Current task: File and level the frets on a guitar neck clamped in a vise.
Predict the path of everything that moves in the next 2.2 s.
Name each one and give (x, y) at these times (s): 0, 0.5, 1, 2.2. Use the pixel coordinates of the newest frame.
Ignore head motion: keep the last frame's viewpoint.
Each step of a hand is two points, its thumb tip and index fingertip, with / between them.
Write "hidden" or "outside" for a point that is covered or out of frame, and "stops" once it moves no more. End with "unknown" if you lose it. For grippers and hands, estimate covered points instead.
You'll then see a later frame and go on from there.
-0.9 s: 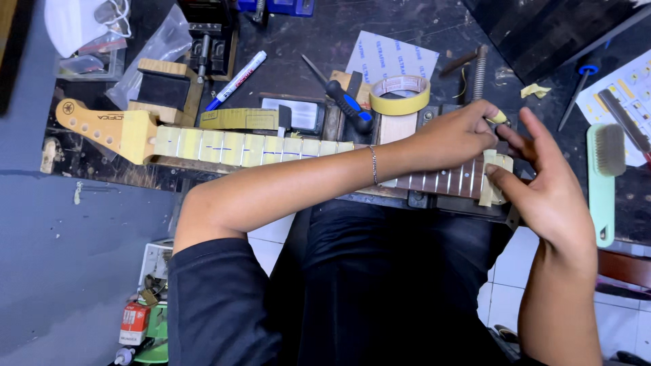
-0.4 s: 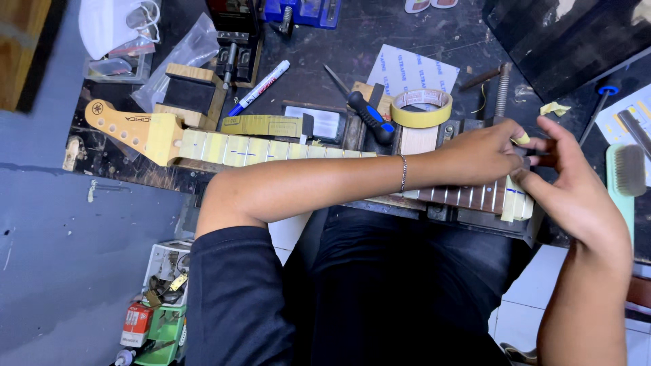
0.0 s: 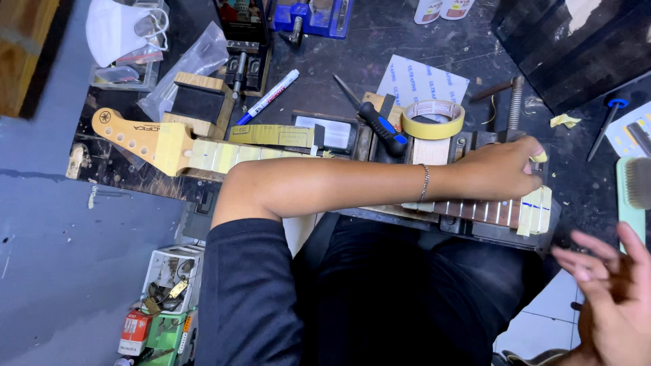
thin flat metal blade: hidden (559, 217) (592, 233) (575, 211)
left hand: (539, 178)/(541, 155) (541, 174)/(540, 146) (554, 174)/(553, 145) (585, 178)/(597, 141)
right hand: (564, 269)/(604, 225) (539, 236)/(566, 220) (566, 249)/(604, 234) (564, 238)/(584, 211)

